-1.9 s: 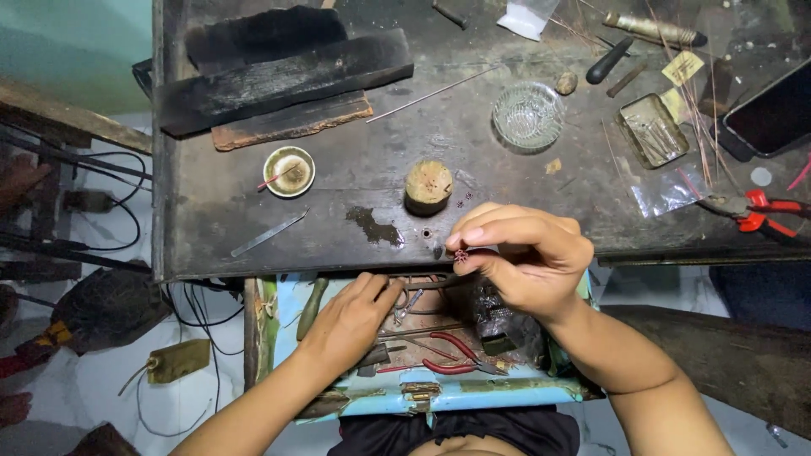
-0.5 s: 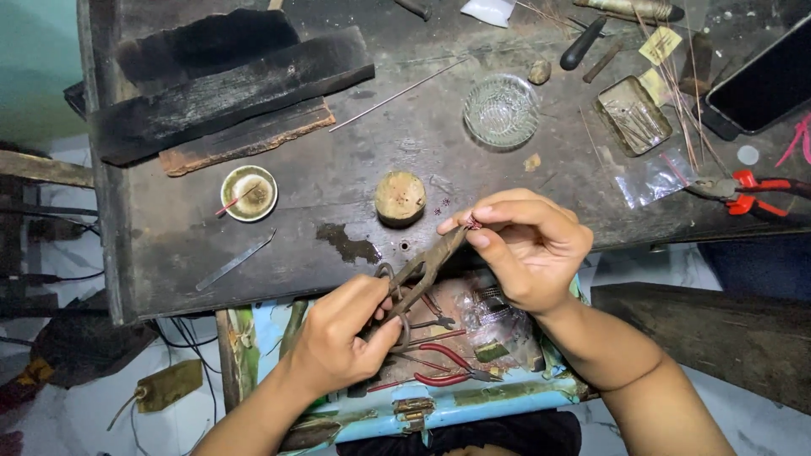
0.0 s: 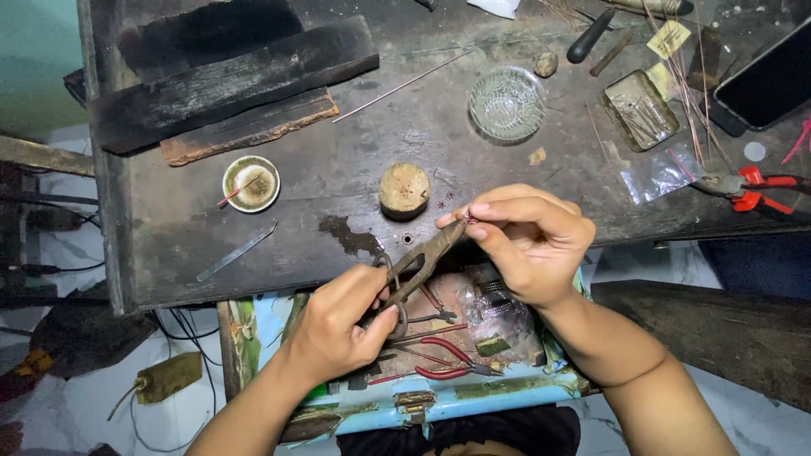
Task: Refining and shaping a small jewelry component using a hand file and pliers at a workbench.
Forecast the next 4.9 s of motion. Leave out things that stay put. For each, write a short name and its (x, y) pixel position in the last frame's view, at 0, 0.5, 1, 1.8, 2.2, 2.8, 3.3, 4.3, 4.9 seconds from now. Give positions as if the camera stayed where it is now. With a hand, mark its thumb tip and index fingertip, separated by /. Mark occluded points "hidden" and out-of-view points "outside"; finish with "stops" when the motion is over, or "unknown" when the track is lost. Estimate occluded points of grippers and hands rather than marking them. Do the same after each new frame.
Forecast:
tiny copper jewelry piece: (470, 219) (466, 219) (464, 218) (458, 220) (456, 219) stops
left hand: (393, 302)/(393, 288) (393, 301)/(396, 283) (395, 306)/(394, 303) (393, 310)/(393, 305) (398, 305)/(397, 304) (405, 310)/(412, 304) (400, 316)/(405, 307) (393, 310)/(399, 307) (396, 315)/(398, 312)
right hand: (470, 223)/(474, 217) (466, 222)/(473, 217) (463, 222)/(473, 217) (461, 224)/(465, 221) (452, 224)/(460, 217) (457, 224)/(465, 205) (450, 223)/(459, 216) (449, 222)/(457, 220) (455, 219)/(464, 213)

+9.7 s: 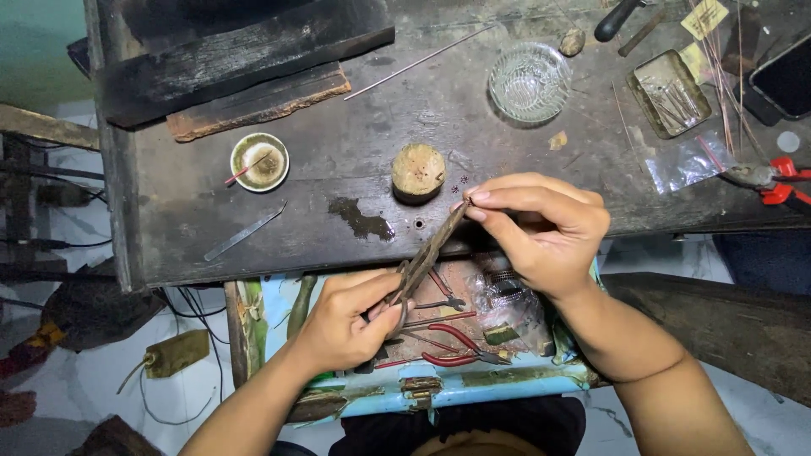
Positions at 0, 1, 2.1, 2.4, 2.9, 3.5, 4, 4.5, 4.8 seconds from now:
tiny copper jewelry piece: (468, 200) (467, 203) (469, 202) (483, 203) (477, 207) (469, 210) (468, 209) (483, 206) (487, 207)
left hand: (406, 298)/(415, 298) (404, 301)/(404, 300) (407, 298)/(416, 295) (400, 302)/(405, 298) (397, 302)/(393, 299) (392, 297)/(393, 291) stops
right hand: (466, 203)/(474, 204) (465, 206)/(476, 205) (465, 205)/(478, 207) (485, 207)/(496, 199) (472, 214)/(490, 207) (466, 212)/(479, 211) (466, 212)/(479, 211) (482, 213)/(494, 211) (490, 213)/(509, 209)

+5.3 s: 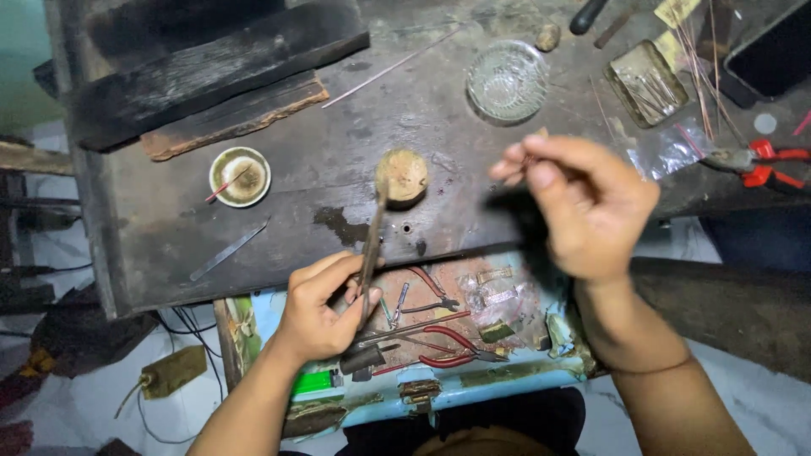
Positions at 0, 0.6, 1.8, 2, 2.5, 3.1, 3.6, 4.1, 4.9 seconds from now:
tiny copper jewelry piece: (526, 161) (517, 179) (511, 189) (511, 189) (511, 189) (511, 189) (511, 189) (505, 190) (516, 168)
tiny copper jewelry piece: hidden (493, 189) (493, 189) (493, 189) (491, 185) (496, 189) (496, 189) (496, 189) (511, 166)
right hand: (531, 168)/(526, 145) (522, 185)/(515, 175) (521, 200)/(518, 183) (517, 198)/(513, 179) (493, 192)/(487, 180) (507, 199)/(499, 165) (509, 201)/(517, 159) (508, 196)/(508, 159) (520, 164)/(513, 168)

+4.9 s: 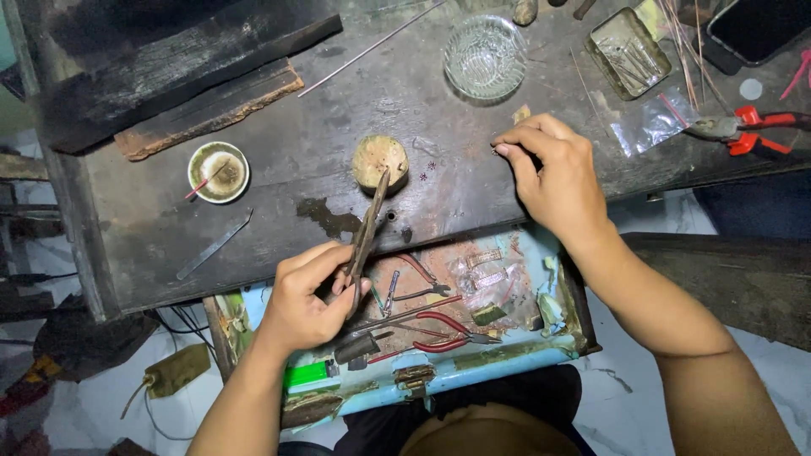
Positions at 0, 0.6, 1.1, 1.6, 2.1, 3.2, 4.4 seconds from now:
rusty metal shears: (364, 239) (366, 238) (367, 238) (366, 240) (365, 239) (412, 294) (406, 269)
tiny copper jewelry piece: (431, 166) (431, 166) (431, 166) (431, 166) (431, 166) (452, 151) hidden
left hand: (364, 276)/(367, 264) (366, 277)/(366, 265) (367, 276)/(366, 263) (366, 277)/(367, 261) (365, 277)/(368, 262) (376, 317)/(373, 309) (409, 309)/(399, 309)
right hand: (501, 143)/(495, 147) (514, 146)/(506, 136) (511, 154)/(507, 144) (503, 157)/(500, 137) (506, 153)/(508, 143) (454, 146)/(453, 139) (710, 40)/(737, 38)

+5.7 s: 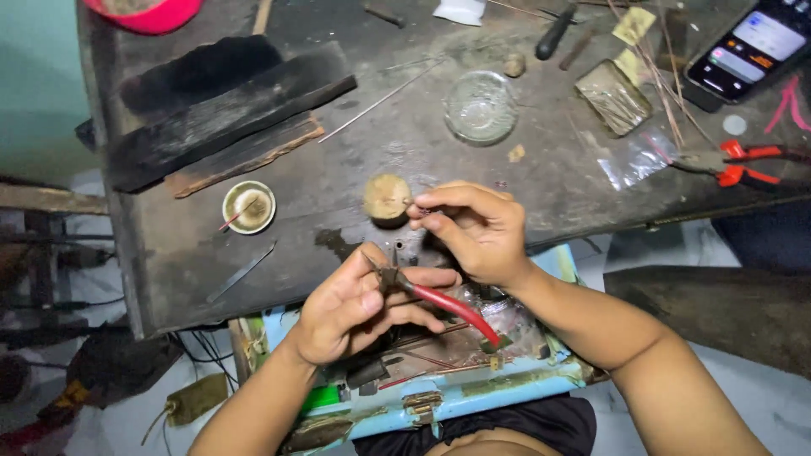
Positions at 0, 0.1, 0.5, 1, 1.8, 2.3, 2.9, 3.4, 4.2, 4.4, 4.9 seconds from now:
small red-handled pliers: (424, 294) (410, 290) (401, 287) (397, 284) stops
tiny copper jewelry piece: (424, 210) (426, 214) (424, 226) (420, 236) stops
left hand: (381, 295)/(387, 288) (375, 294)/(377, 290) (389, 289)/(412, 259) (387, 286)/(415, 262) (386, 285)/(410, 265) (385, 284)/(407, 275) stops
right hand: (424, 218)/(421, 203) (422, 222)/(419, 208) (419, 230)/(418, 217) (413, 235)/(411, 229) (410, 236)/(408, 229) (410, 238)/(410, 237) (415, 235)/(413, 231) (410, 237)/(405, 236) (411, 235)/(405, 234) (413, 234)/(407, 235) (408, 241)/(406, 234)

